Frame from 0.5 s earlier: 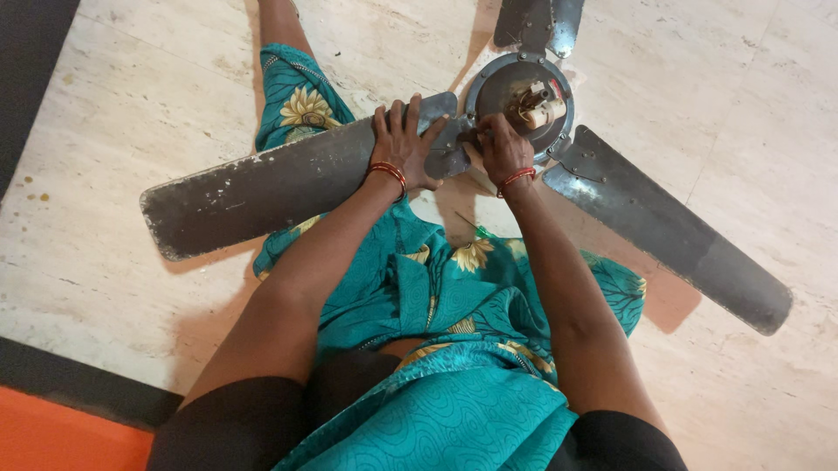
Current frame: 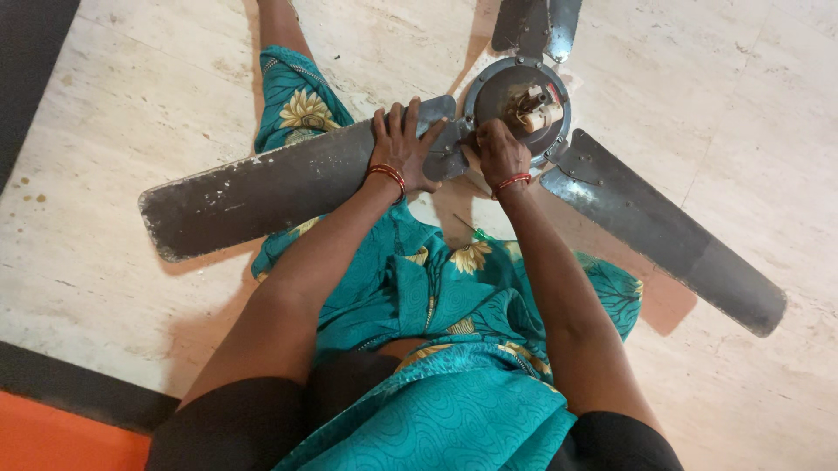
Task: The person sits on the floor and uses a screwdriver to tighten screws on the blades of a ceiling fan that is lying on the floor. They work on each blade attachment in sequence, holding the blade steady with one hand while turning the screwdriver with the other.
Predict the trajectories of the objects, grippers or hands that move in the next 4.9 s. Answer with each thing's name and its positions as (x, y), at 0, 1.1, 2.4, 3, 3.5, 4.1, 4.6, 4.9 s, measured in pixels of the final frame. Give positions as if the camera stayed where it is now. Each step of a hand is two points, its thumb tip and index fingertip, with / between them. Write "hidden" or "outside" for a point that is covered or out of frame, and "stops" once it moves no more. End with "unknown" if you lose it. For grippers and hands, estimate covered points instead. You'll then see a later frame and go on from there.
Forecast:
right hand: (482, 133)/(483, 132) (478, 138)/(483, 137) (477, 138)/(478, 128) (475, 140)/(475, 134) stops

